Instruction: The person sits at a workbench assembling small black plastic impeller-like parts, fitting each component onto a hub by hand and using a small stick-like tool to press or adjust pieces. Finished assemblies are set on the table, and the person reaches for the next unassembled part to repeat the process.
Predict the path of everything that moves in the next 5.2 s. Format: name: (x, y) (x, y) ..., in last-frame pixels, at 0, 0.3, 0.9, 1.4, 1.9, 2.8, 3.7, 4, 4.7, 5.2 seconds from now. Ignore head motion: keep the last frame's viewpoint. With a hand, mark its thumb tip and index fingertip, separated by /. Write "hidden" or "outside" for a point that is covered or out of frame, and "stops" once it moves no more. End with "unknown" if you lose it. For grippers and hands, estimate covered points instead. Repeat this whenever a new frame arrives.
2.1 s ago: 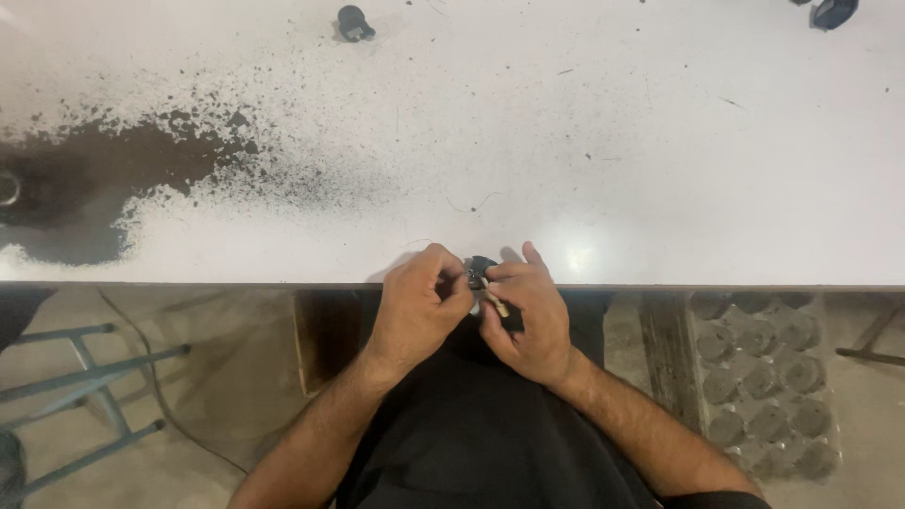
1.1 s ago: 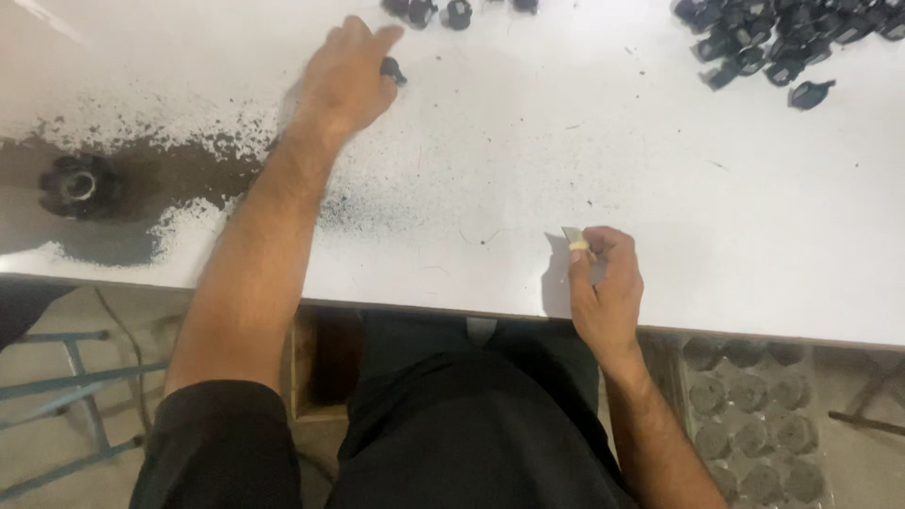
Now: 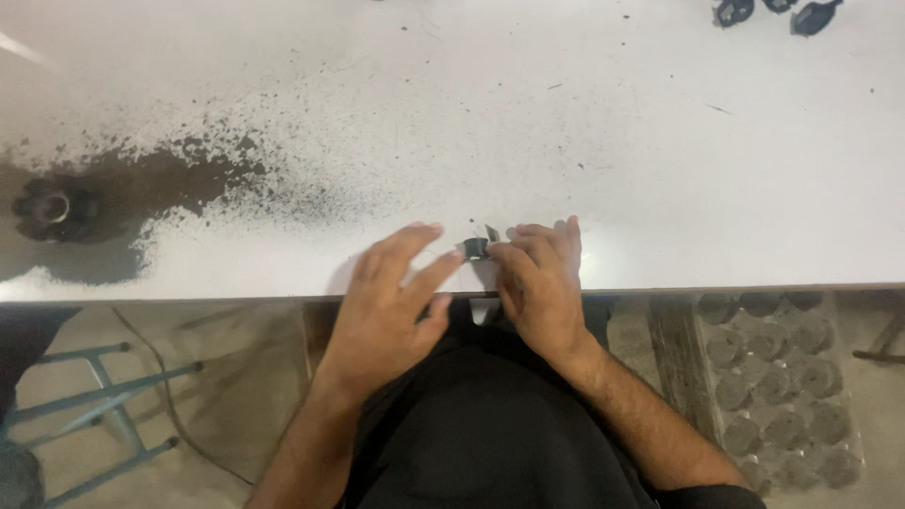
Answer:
small blade with yellow taped handle: (498, 235) (510, 217) (507, 263) (496, 292) (494, 295) (485, 289) (501, 240) (499, 244) (504, 283) (499, 302)
small black plastic bobbin: (475, 249) (479, 246) (481, 262) (476, 261) (476, 261) (472, 264) (481, 263) (485, 266) (487, 268) (481, 272)
left hand: (442, 297)/(453, 252) (470, 271)/(473, 246) (465, 284)/(462, 271) (465, 281)/(465, 273) (468, 274)/(464, 267) (463, 281)/(464, 274) (458, 274)/(455, 262) (465, 280)/(466, 272) (467, 282)/(460, 278) (467, 284)/(459, 281)
right hand: (502, 270)/(493, 246) (506, 266)/(496, 233) (499, 283)/(502, 272) (487, 294)/(494, 282) (485, 293)/(488, 285) (487, 294)/(487, 292) (485, 281)/(494, 252) (484, 289)/(492, 260) (499, 294)/(503, 284) (490, 300)/(492, 291)

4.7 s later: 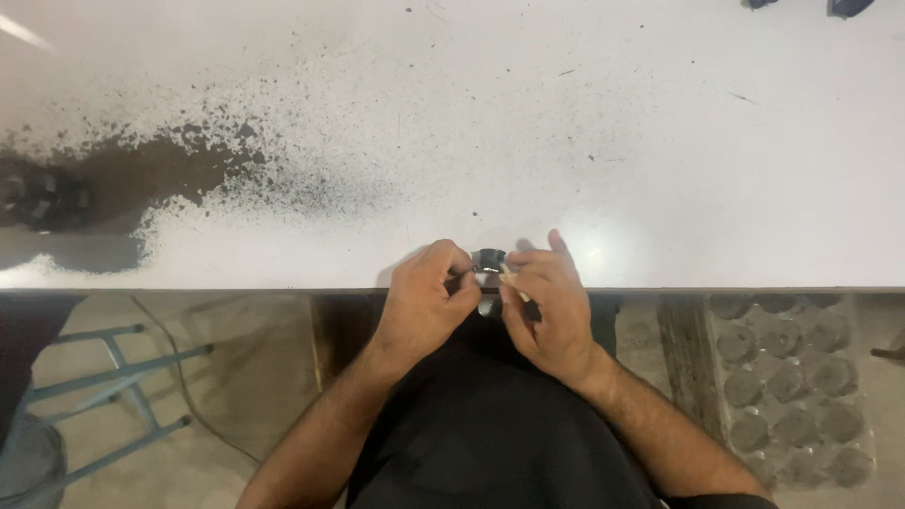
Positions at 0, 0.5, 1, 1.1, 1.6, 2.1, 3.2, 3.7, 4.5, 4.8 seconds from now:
small blade with yellow taped handle: (508, 277) (502, 296) (677, 125) (697, 131) (371, 348) (582, 202) (563, 211) (511, 245) (495, 243) (488, 255)
small black plastic bobbin: (489, 262) (482, 266) (684, 91) (800, 11) hidden hidden hidden hidden hidden hidden
black spoked ring with metal hub: (23, 191) (23, 191) (23, 191) (23, 191) (23, 191) (23, 191) (448, 257) (474, 252) (467, 244) (465, 244)
left hand: (470, 274)/(462, 271) (469, 277)/(461, 274) (469, 284)/(465, 276) (444, 307)/(438, 301) (299, 329)/(290, 329) (2, 202)/outside (454, 294)/(456, 198) (480, 257)/(469, 246) (457, 246)/(450, 228) (455, 244)/(452, 230)
right hand: (502, 288)/(506, 278) (494, 294)/(495, 285) (664, 135)/(680, 109) (692, 146)/(717, 122) (388, 339)/(389, 323) (579, 211)/(592, 204) (560, 220)/(572, 211) (505, 248)/(515, 237) (488, 244)/(494, 231) (480, 257)/(483, 243)

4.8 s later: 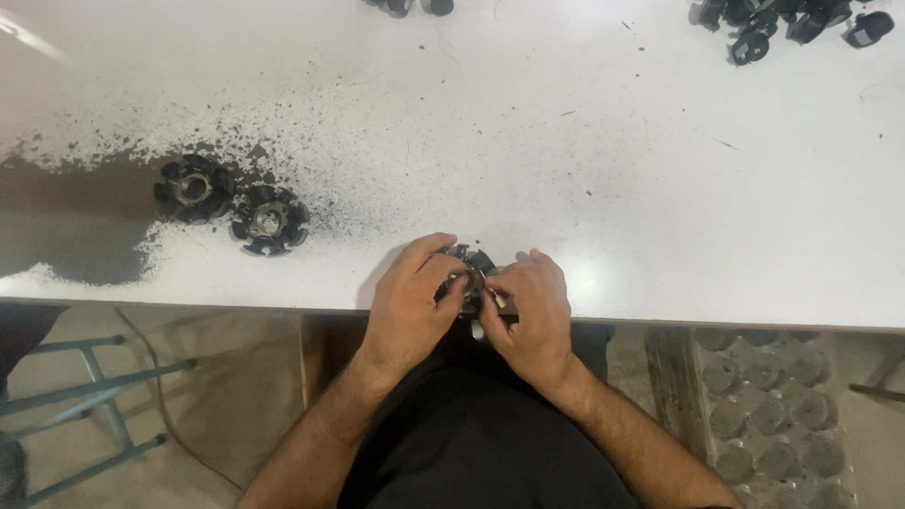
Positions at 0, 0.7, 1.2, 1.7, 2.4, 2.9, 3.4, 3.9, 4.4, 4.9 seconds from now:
small blade with yellow taped handle: (493, 293) (492, 291) (489, 292) (504, 280) (501, 273) (500, 281) (490, 290) (485, 291) (483, 293) (578, 256)
black spoked ring with metal hub: (470, 280) (466, 279) (465, 278) (461, 282) (462, 281) (466, 283) (466, 284) (465, 284) (465, 283) (549, 251)
left hand: (461, 280)/(459, 266) (464, 279)/(455, 279) (464, 278)/(457, 277) (446, 274)/(435, 263) (455, 266)/(455, 253) (457, 270)/(457, 256) (450, 271)/(451, 259) (445, 280)/(445, 270) (446, 279)/(443, 270) (409, 401)/(407, 392)
right hand: (484, 294)/(490, 280) (486, 291)/(489, 280) (481, 290)/(484, 280) (495, 278)/(501, 270) (488, 277)/(495, 268) (488, 284)/(494, 270) (477, 295)/(482, 278) (476, 291)/(479, 279) (477, 288)/(476, 278) (563, 253)/(574, 243)

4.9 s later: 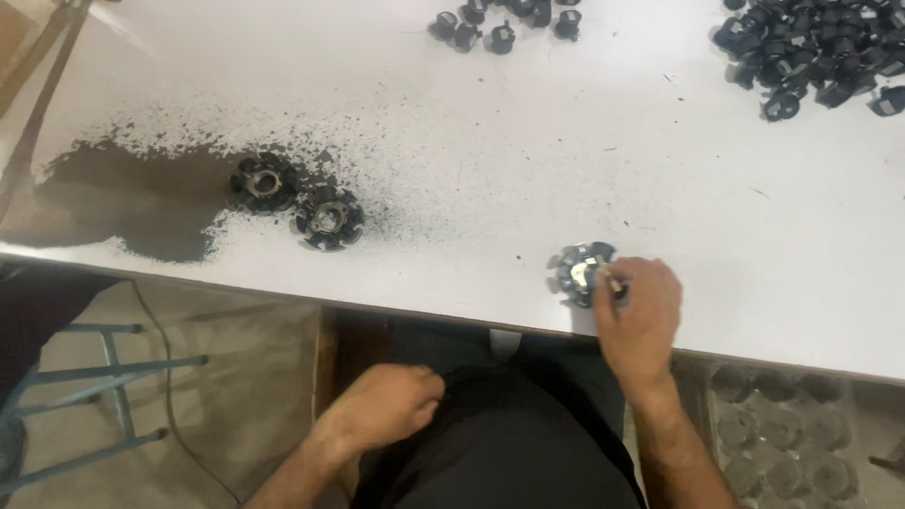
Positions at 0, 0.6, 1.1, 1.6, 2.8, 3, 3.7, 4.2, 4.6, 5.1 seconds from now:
small blade with yellow taped handle: (612, 280) (671, 258) (570, 294) (524, 312) (520, 311) (516, 308) (527, 299) (529, 291) (526, 295) (520, 306)
black spoked ring with metal hub: (585, 273) (679, 242) (687, 240) stops
black spoked ring with metal hub: (328, 219) (444, 269) (488, 295) (493, 296) stops
left hand: (436, 407)/(434, 399) (466, 300)/(439, 215) (499, 306)/(502, 283) (491, 300)/(489, 286) (492, 298)/(485, 294) (491, 297)/(485, 294) (488, 287)/(480, 272) (481, 281)/(482, 273) stops
right hand: (598, 277)/(610, 268) (665, 263)/(679, 257) (572, 308)/(584, 295) (515, 313)/(521, 298) (514, 308)/(515, 298) (512, 307)/(515, 299) (515, 294)/(522, 287) (517, 294)/(524, 285) (514, 298)/(520, 286) (508, 308)/(514, 293)

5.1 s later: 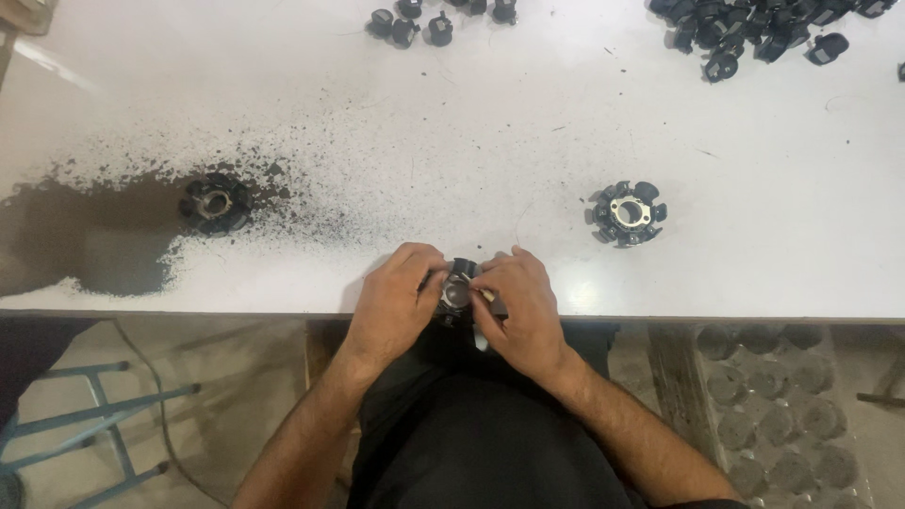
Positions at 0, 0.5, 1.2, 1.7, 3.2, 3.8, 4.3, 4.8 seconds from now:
small blade with yellow taped handle: (484, 293) (483, 296) (503, 276) (628, 236) (485, 285) (484, 283) (482, 281) (494, 276)
black spoked ring with metal hub: (458, 291) (459, 292) (483, 279) (603, 241) (611, 233) stops
black spoked ring with metal hub: (215, 204) (215, 204) (215, 204) (274, 227) (458, 276) stops
left hand: (443, 274)/(442, 263) (439, 284)/(439, 275) (421, 282)/(412, 270) (293, 250)/(194, 195) (454, 277)/(450, 266) (458, 273)/(451, 271) (455, 274)/(450, 276) (455, 275)/(440, 260)
right hand: (473, 296)/(475, 280) (473, 298)/(473, 284) (495, 277)/(499, 267) (619, 237)/(629, 232) (480, 288)/(479, 273) (477, 287)/(479, 273) (481, 284)/(477, 272) (484, 276)/(489, 265)

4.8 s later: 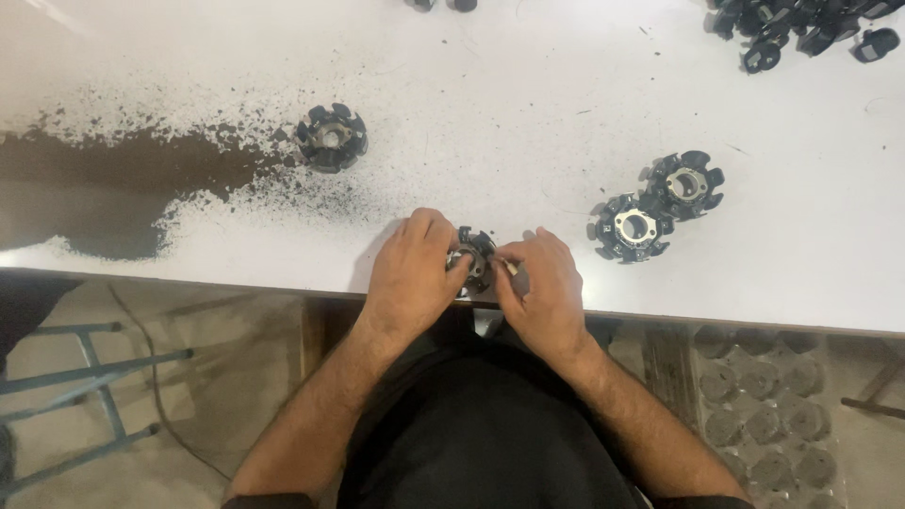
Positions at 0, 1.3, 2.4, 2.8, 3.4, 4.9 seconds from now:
small blade with yellow taped handle: (506, 264) (497, 272) (503, 281) (483, 259) (534, 159) (535, 154)
black spoked ring with metal hub: (468, 260) (474, 267) (478, 266) (477, 265) (484, 266) (691, 169)
black spoked ring with metal hub: (331, 139) (331, 139) (331, 139) (331, 139) (326, 137) (462, 222)
left hand: (465, 261)/(450, 244) (462, 250)/(459, 240) (460, 262)/(459, 248) (457, 267)/(458, 257) (357, 160)/(286, 97) (447, 263)/(473, 158)
right hand: (495, 264)/(502, 253) (489, 276)/(492, 260) (492, 276)/(494, 265) (486, 274)/(487, 265) (470, 305)/(489, 264) (557, 172)/(564, 151)

